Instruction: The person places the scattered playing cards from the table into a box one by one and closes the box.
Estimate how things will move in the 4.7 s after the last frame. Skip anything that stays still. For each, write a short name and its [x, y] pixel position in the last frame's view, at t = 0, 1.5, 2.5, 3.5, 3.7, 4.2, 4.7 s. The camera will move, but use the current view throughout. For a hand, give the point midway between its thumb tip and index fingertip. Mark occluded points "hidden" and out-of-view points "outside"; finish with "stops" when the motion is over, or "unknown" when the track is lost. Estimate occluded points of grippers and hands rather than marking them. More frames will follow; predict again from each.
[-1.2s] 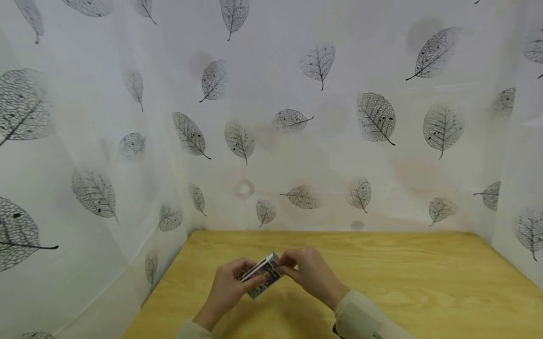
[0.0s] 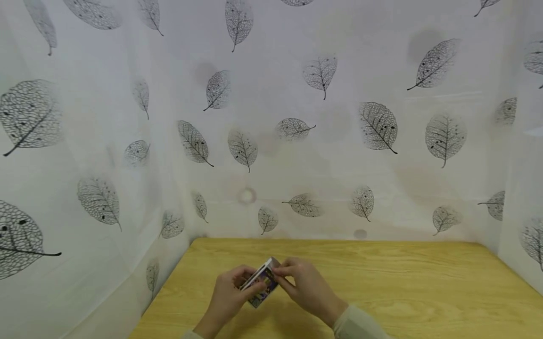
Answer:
purple playing card box: [262, 283] [280, 274] [291, 270] [295, 271] stops
left hand: [262, 281] [278, 261] [289, 257] [293, 258] stops
right hand: [272, 276] [288, 259] [300, 239] [302, 247] [302, 248] [302, 252] [302, 255]

